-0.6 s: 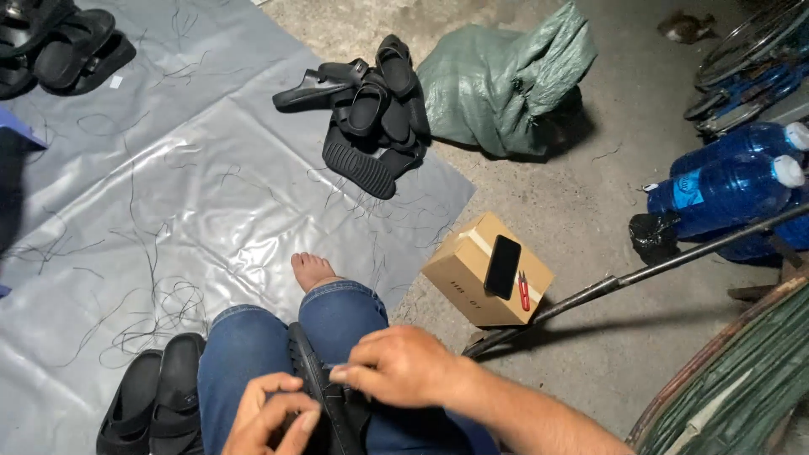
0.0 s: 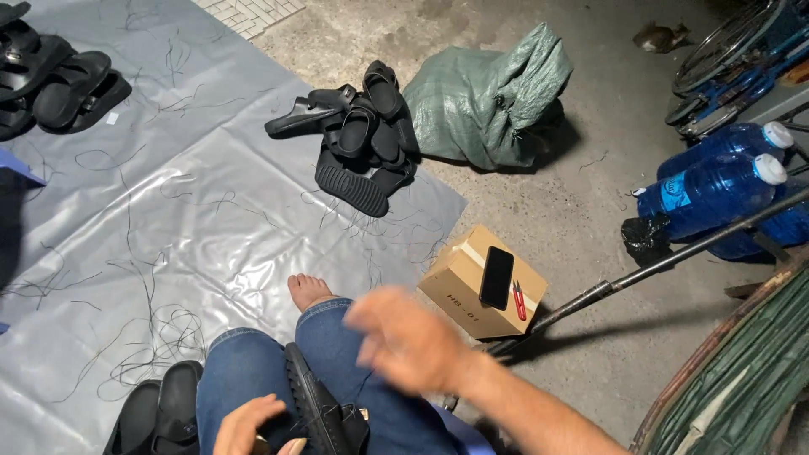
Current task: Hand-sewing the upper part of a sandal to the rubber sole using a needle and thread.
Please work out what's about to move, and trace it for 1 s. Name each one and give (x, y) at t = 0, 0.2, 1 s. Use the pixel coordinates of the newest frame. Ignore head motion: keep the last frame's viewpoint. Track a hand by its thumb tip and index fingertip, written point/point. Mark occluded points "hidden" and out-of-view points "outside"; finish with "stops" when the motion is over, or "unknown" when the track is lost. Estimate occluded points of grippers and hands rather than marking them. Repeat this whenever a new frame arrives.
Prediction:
left hand: (301, 437)/(283, 406) (291, 441)/(281, 413) (287, 448)/(299, 403)
right hand: (360, 349)/(348, 320) (340, 388)/(341, 384) (326, 396)/(330, 393)

